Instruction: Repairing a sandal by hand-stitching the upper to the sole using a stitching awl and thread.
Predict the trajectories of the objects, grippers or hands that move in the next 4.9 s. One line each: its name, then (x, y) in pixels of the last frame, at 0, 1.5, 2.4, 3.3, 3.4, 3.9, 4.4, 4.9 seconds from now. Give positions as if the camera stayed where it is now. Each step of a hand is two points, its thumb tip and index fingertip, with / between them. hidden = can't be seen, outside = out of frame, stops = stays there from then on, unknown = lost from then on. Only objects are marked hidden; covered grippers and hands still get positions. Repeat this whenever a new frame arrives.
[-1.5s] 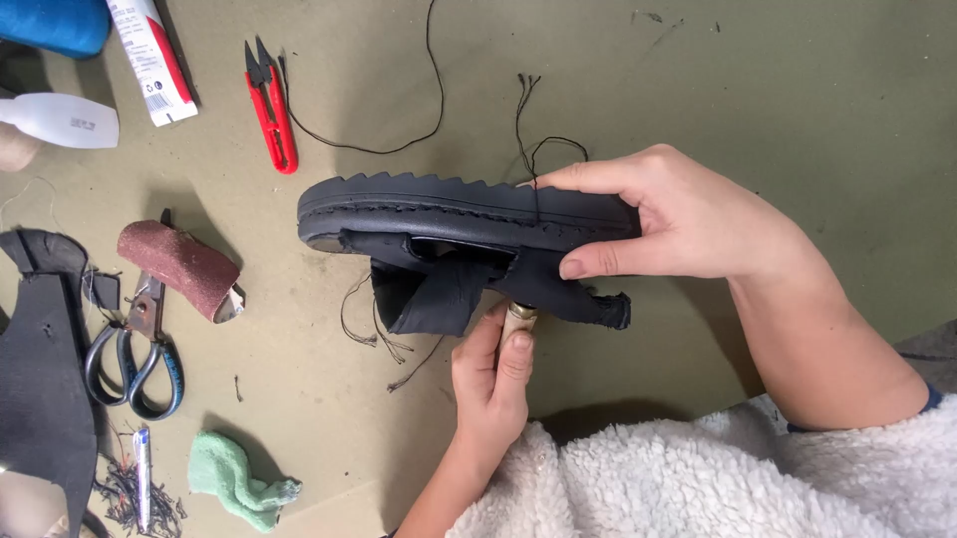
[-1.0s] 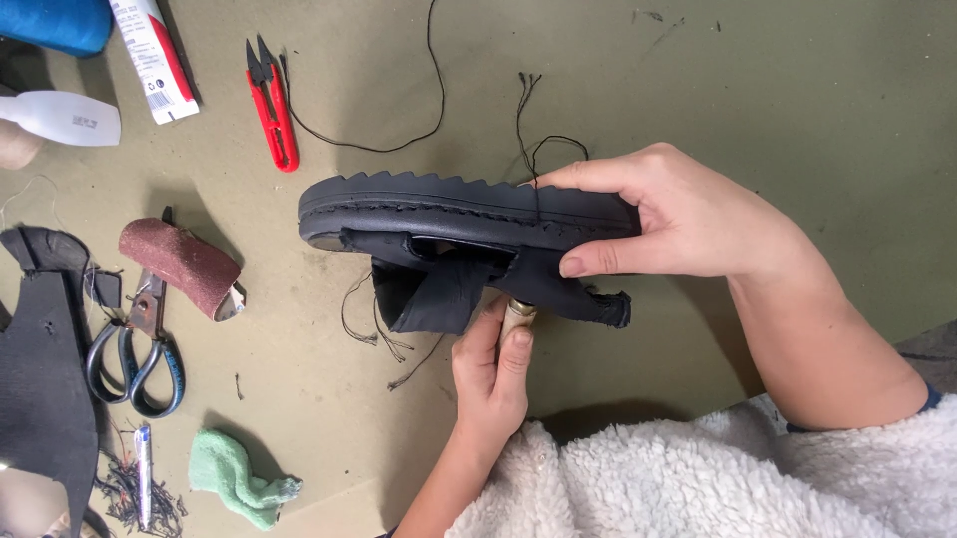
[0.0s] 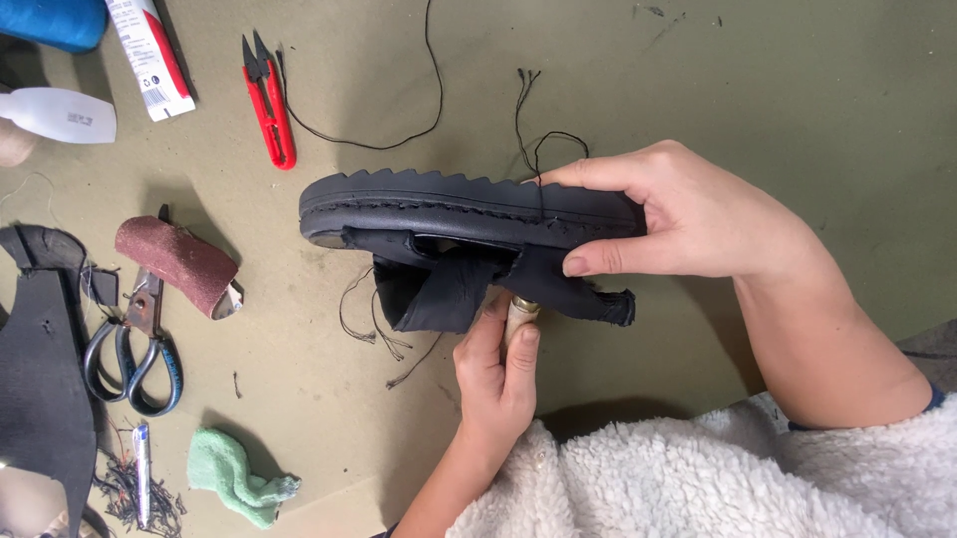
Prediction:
black sandal: (470, 238) (470, 250) (470, 237) (466, 260) (468, 260) (473, 256) (474, 247) (474, 244)
wooden-handled stitching awl: (520, 314) (521, 321) (510, 316) (495, 335) (498, 335) (514, 332) (516, 327) (515, 322)
left hand: (526, 327)/(530, 293) (532, 340)/(528, 302) (515, 335)/(504, 303) (517, 334)/(487, 316) (519, 338)/(492, 310) (520, 344)/(525, 316) (527, 337)/(501, 304) (528, 337)/(530, 313)
right hand: (568, 268)/(528, 197) (568, 273)/(529, 199) (576, 275)/(541, 190) (566, 301)/(531, 216) (568, 302)/(529, 216) (570, 290)/(533, 212) (569, 285)/(535, 203) (570, 282)/(535, 197)

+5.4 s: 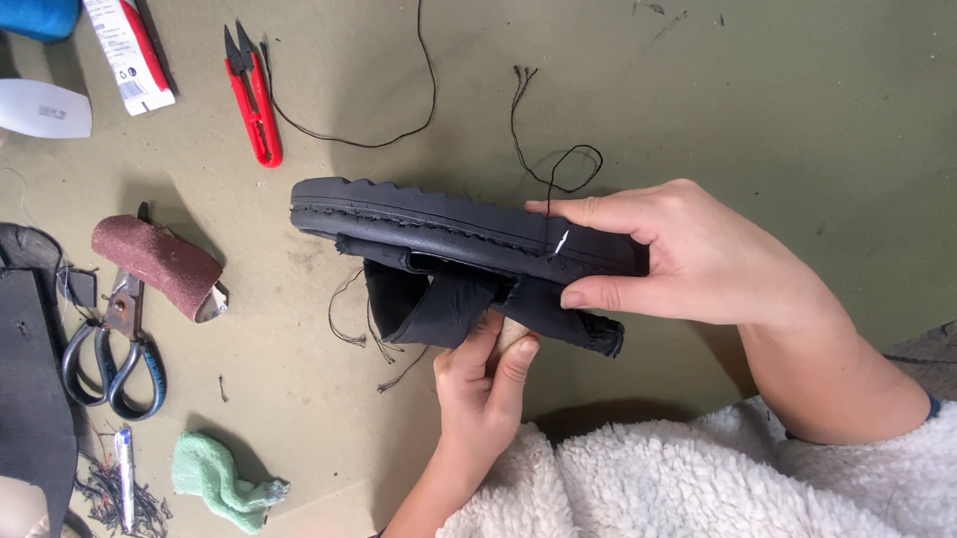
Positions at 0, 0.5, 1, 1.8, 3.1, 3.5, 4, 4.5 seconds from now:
black sandal: (467, 256) (450, 237) (453, 234) (447, 239) stops
wooden-handled stitching awl: (511, 332) (490, 318) (488, 309) stops
black stitching thread: (558, 160) (558, 160) (558, 160) (551, 155) (537, 236) (522, 243) (520, 242) (532, 241)
left hand: (525, 342)/(525, 330) (507, 323)/(481, 305) (505, 318)/(478, 291) (497, 327)/(477, 288) (499, 324)/(478, 286) stops
right hand: (564, 297)/(529, 207) (550, 281)/(523, 195) (512, 188)/(477, 176) (620, 40)/(617, 74) (554, 233)/(568, 229) (549, 240)/(540, 241) (545, 241)/(532, 243) (569, 240)/(545, 243)

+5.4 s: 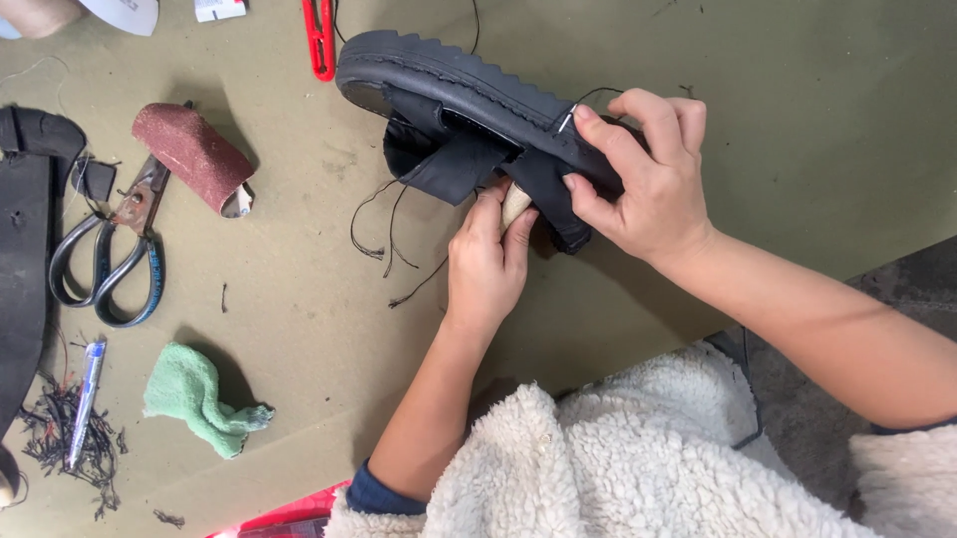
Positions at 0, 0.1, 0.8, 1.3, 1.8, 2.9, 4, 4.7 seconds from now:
black sandal: (478, 131) (481, 133) (486, 124) (487, 122) (485, 117) (481, 112) (451, 112) (450, 109)
wooden-handled stitching awl: (514, 200) (513, 202) (517, 207) (515, 212) (512, 214) (507, 215) (493, 214) (484, 208)
black stitching thread: (595, 91) (599, 94) (579, 82) (584, 83) (583, 79) (570, 68) (536, 51) (535, 43)
left hand: (526, 216)/(509, 188) (525, 216)/(511, 191) (531, 225)/(511, 205) (525, 235)/(502, 211) (523, 236)/(502, 209) (520, 239)/(503, 207) (486, 227)/(520, 218) (495, 235)/(473, 201)
right hand: (570, 168)/(581, 116) (562, 176)/(580, 120) (565, 174)/(576, 113) (569, 163)/(578, 113) (568, 160)/(579, 110) (564, 143)/(568, 90) (540, 119)/(535, 72) (543, 119)/(535, 73)

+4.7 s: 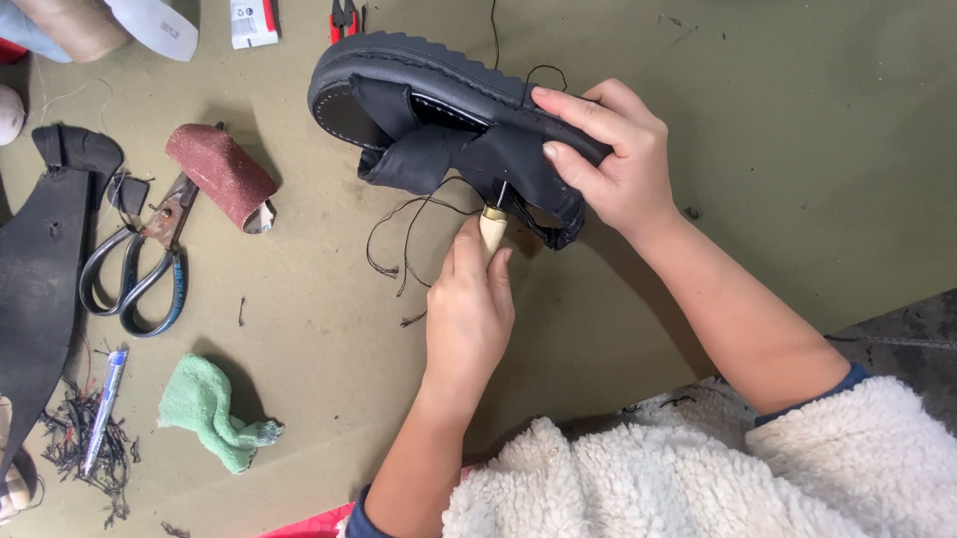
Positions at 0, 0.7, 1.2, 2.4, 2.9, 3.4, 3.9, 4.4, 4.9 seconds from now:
black sandal: (459, 129) (476, 82) (485, 99) (508, 109) (510, 102) (495, 122) (495, 121) (496, 120) (509, 114)
wooden-handled stitching awl: (492, 226) (500, 240) (495, 243) (499, 245) (504, 239) (489, 239) (488, 245) (486, 248) (192, 314)
black stitching thread: (544, 66) (568, 45) (561, 50) (554, 145) (552, 130) (544, 156) (546, 163) stops
left hand: (502, 253)/(481, 218) (509, 261)/(520, 261) (499, 261)/(516, 262) (507, 263)/(508, 266) (513, 259)/(508, 255) (491, 260)/(496, 246) (486, 269)/(497, 257) (485, 271)/(498, 258) (219, 343)/(234, 314)
right hand: (551, 139)/(544, 94) (571, 106)/(568, 63) (586, 97)/(578, 57) (613, 98)/(612, 131) (623, 90)/(617, 119) (604, 106)/(603, 132) (604, 106)/(611, 140) (604, 106)/(610, 137) (621, 95)/(625, 129)

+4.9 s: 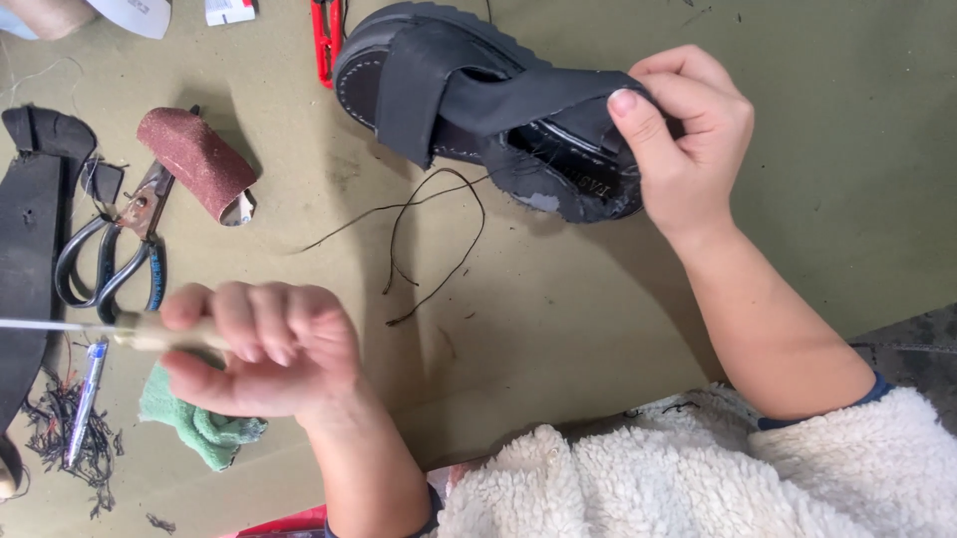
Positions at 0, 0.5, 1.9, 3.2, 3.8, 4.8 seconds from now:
black sandal: (496, 108) (470, 205) (477, 136) (489, 146) (490, 147) (479, 152)
wooden-handled stitching awl: (138, 332) (347, 237) (367, 110) (374, 132) (373, 135) (372, 140)
black stitching thread: (536, 169) (539, 175) (554, 91) (575, 90) (557, 76) (543, 63)
left hand: (171, 360)/(183, 331) (379, 244)/(345, 182) (393, 111)/(359, 64) (401, 130)/(370, 82) stops
right hand: (619, 89)/(623, 126) (588, 226)/(564, 218) (590, 47)/(584, 62) (574, 46)/(577, 45) (573, 127)/(564, 98) (564, 94)/(569, 104)

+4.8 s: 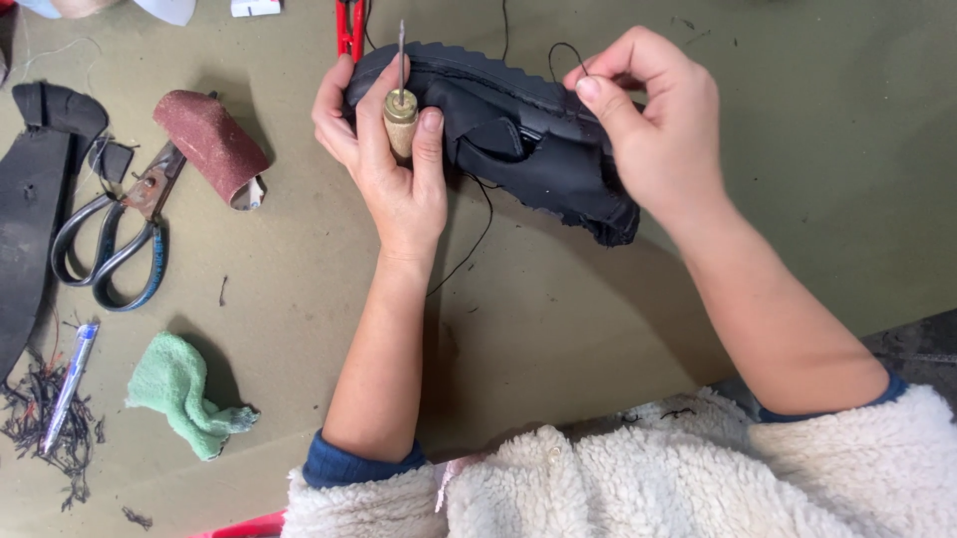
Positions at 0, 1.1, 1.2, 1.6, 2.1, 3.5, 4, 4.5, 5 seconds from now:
black sandal: (501, 131) (509, 138) (509, 138) (511, 136) (515, 138) (516, 141) (511, 140) (519, 144) (527, 116)
wooden-handled stitching awl: (401, 114) (407, 118) (406, 118) (408, 116) (408, 118) (408, 118) (405, 116) (409, 122) (426, 203)
black stitching thread: (568, 48) (580, 47) (587, 42) (607, 50) (641, 72) (608, 74) (653, 63) (695, 52) (695, 52)
left hand: (427, 111)/(400, 66) (437, 115)/(411, 73) (436, 117)/(409, 70) (438, 114)/(411, 67) (438, 116)/(412, 70) (437, 115)/(414, 71) (433, 114)/(411, 71) (439, 119)/(412, 75) (447, 186)/(441, 186)
right hand: (584, 81)/(589, 90) (596, 56)/(615, 73) (606, 49)/(619, 58) (627, 35)/(639, 44) (700, 3)/(712, 5) (618, 27)/(624, 47) unknown

